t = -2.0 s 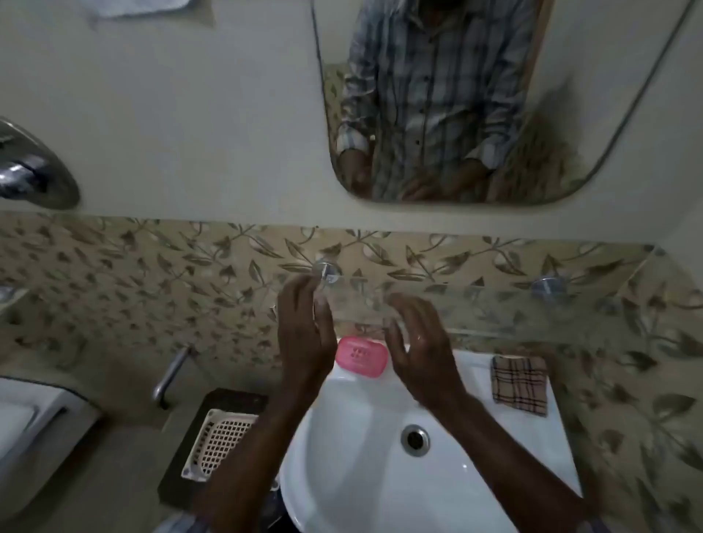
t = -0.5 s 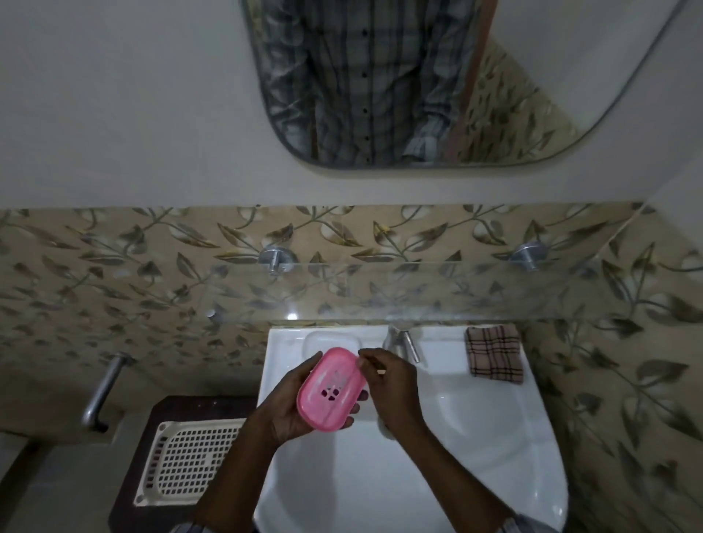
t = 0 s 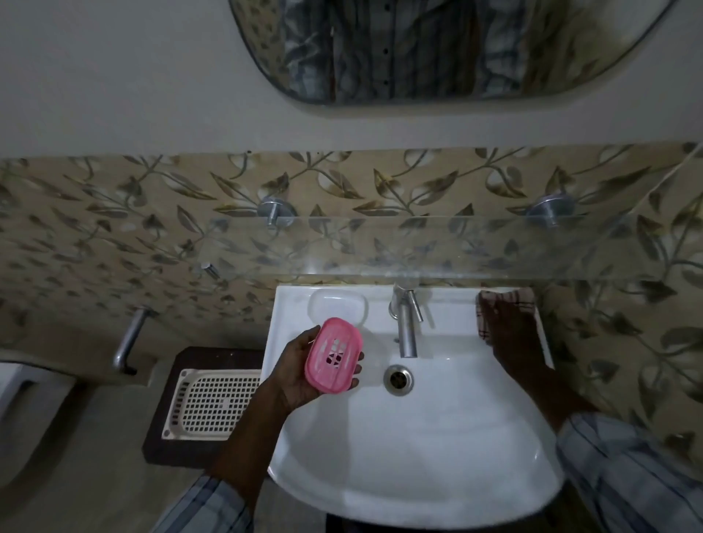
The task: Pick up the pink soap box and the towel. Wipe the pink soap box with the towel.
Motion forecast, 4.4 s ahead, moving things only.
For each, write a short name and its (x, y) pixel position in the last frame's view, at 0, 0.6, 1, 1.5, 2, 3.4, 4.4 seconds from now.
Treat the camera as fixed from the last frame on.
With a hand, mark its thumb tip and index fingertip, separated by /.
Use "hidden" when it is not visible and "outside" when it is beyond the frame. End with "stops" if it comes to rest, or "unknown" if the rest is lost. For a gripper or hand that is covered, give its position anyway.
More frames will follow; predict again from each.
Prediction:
pink soap box: (334, 356) (338, 382) (353, 385) (355, 371) (347, 365) (335, 370) (341, 388)
checked towel: (504, 310) (444, 383) (465, 374) (407, 397) (380, 407) (368, 362) (360, 359)
left hand: (324, 330)/(355, 349) (328, 357)/(363, 372) (343, 357)/(377, 377) (360, 343)/(389, 359) (349, 338)/(378, 354) (328, 336)/(361, 349) (344, 343)/(375, 358)
right hand: (495, 337)/(489, 304) (450, 384)/(440, 359) (469, 364)/(456, 343) (401, 401)/(390, 382) (386, 403)/(369, 391) (376, 357)/(351, 346) (358, 373)/(338, 361)

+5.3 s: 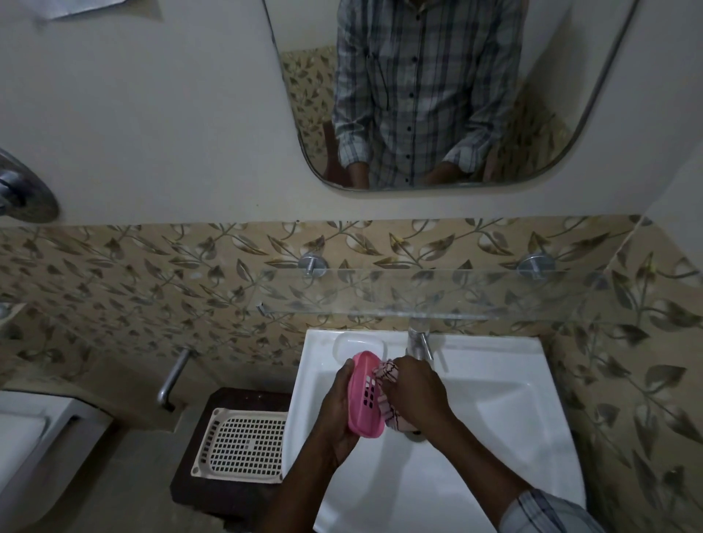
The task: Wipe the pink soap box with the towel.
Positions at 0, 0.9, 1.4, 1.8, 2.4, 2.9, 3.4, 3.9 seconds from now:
pink soap box: (365, 396) (364, 387) (362, 390) (360, 391) (357, 394) (355, 385) (349, 388) (350, 379)
checked towel: (389, 393) (387, 380) (402, 354) (372, 391) (376, 379) (412, 354) (418, 353) (371, 405)
right hand: (388, 372)/(387, 369) (390, 371)/(386, 369) (393, 353)/(387, 341) (384, 383)/(368, 375) (372, 390)/(374, 353) (409, 358)/(400, 339) (411, 361)/(410, 337) (376, 414)/(359, 399)

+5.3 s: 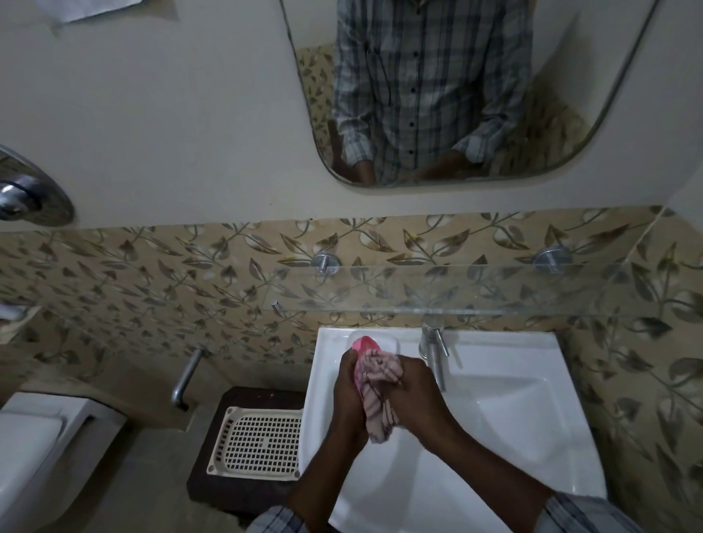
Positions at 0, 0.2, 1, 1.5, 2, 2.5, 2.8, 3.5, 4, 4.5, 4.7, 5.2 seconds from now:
pink soap box: (362, 352) (357, 366) (358, 374) (368, 384) (368, 348) (360, 362) (366, 364) (364, 359) (356, 363) (352, 366) (375, 402) (356, 364)
checked towel: (378, 390) (374, 375) (389, 346) (421, 380) (399, 403) (382, 353) (376, 405) (379, 403) (383, 399) (373, 392) (363, 355) (380, 394)
left hand: (362, 352)/(392, 358) (354, 358)/(386, 357) (355, 347)/(382, 353) (344, 341)/(386, 374) (386, 370)/(371, 333) (339, 341)/(380, 340) (350, 357)/(382, 370) (343, 343)/(377, 360) (335, 343)/(369, 354) (344, 349)/(382, 355) (341, 352)/(378, 348) (336, 343)/(375, 353)
right hand: (379, 375)/(368, 370) (376, 363)/(367, 352) (385, 337)/(380, 320) (401, 360)/(401, 360) (393, 376)/(393, 378) (385, 368)/(374, 347) (383, 409)/(372, 394) (389, 413)/(372, 395) (389, 405)/(371, 386) (364, 379)/(355, 365) (354, 361)/(348, 347) (386, 385)/(381, 389)

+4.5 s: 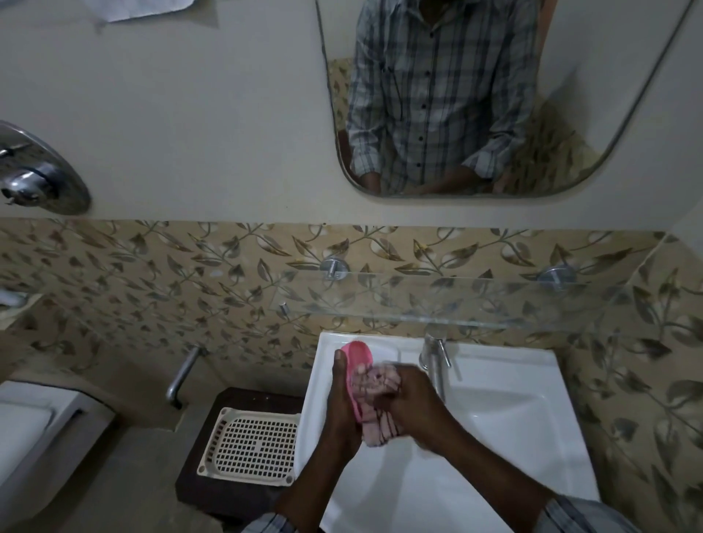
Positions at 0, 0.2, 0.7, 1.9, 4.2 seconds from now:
pink soap box: (356, 371) (377, 409) (360, 370) (370, 389) (367, 390)
checked towel: (377, 398) (369, 361) (383, 400) (397, 378) (405, 376)
left hand: (349, 354)/(385, 363) (346, 358)/(382, 355) (341, 347)/(379, 360) (362, 351)/(398, 373) (348, 363)/(379, 370)
right hand: (369, 384)/(360, 370) (360, 366)/(355, 352) (389, 392)/(385, 396) (410, 378)/(395, 375) (409, 361)/(401, 363)

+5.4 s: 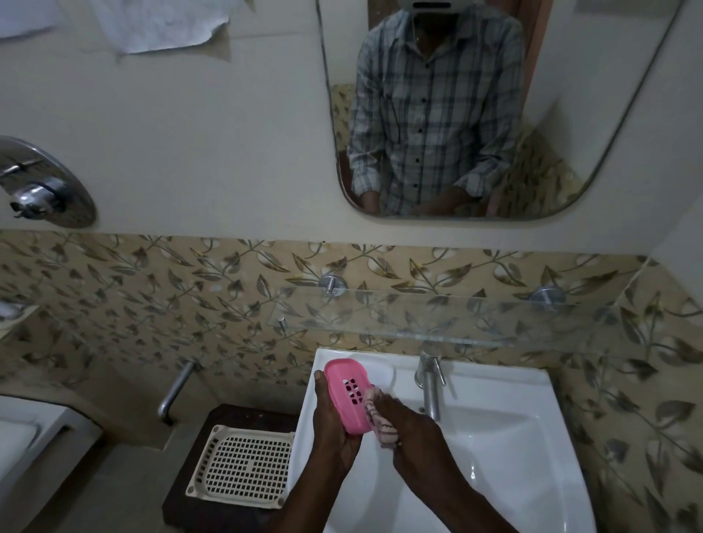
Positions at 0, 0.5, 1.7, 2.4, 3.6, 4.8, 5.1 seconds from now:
pink soap box: (349, 395) (356, 382) (353, 396) (358, 410) (369, 412) (372, 405) (365, 390)
checked towel: (381, 418) (402, 446) (420, 415) (385, 419) (394, 418) (385, 441) (386, 410)
left hand: (324, 377)/(357, 378) (322, 361)/(365, 362) (334, 371)/(366, 381) (360, 374)/(384, 393) (368, 376)/(393, 392) (362, 373)/(385, 387) (357, 379)/(382, 390)
right hand: (392, 432)/(370, 409) (391, 394)/(396, 400) (414, 411)/(420, 385) (400, 423)/(376, 412) (397, 417)/(387, 419) (398, 436)/(379, 424) (371, 435)/(374, 404)

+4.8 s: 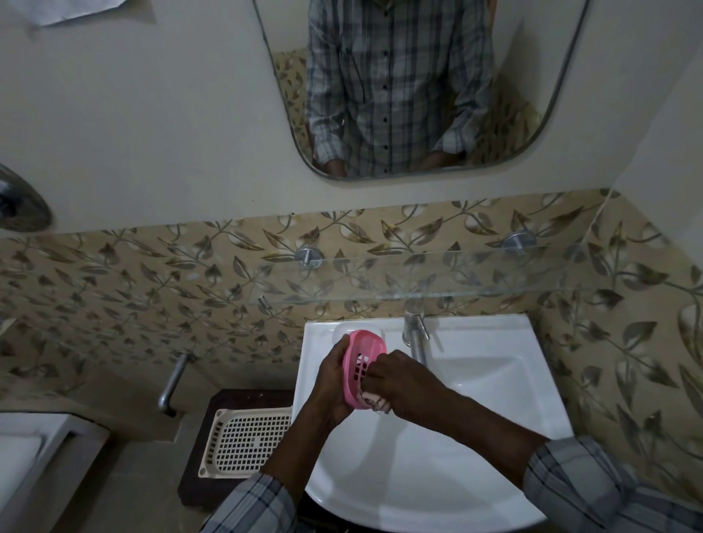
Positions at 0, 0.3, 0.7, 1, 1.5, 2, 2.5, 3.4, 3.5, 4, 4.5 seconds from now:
pink soap box: (360, 367) (352, 354) (358, 363) (362, 372) (363, 365) (363, 371) (356, 373) (371, 376) (370, 381) (367, 375) (364, 367)
checked towel: (375, 398) (372, 369) (387, 381) (393, 390) (376, 388) (389, 383) (369, 399) (408, 382) (407, 388) (473, 368) (436, 364)
left hand: (347, 339)/(372, 350) (343, 345)/(368, 352) (319, 341)/(373, 347) (351, 344)/(391, 357) (351, 347)/(382, 341) (345, 349)/(378, 342) (344, 359)/(377, 346) (364, 355)/(386, 341) (373, 352)/(398, 348) (356, 363)/(389, 361) (347, 349)/(376, 353)
right hand: (386, 392)/(368, 383) (359, 394)/(361, 365) (384, 402)/(377, 370) (404, 386)/(384, 377) (391, 397)/(368, 384) (406, 393)/(377, 378) (388, 398)/(359, 382) (396, 367)/(401, 349) (396, 373)/(401, 351) (468, 349)/(456, 341) (433, 349)/(434, 336)

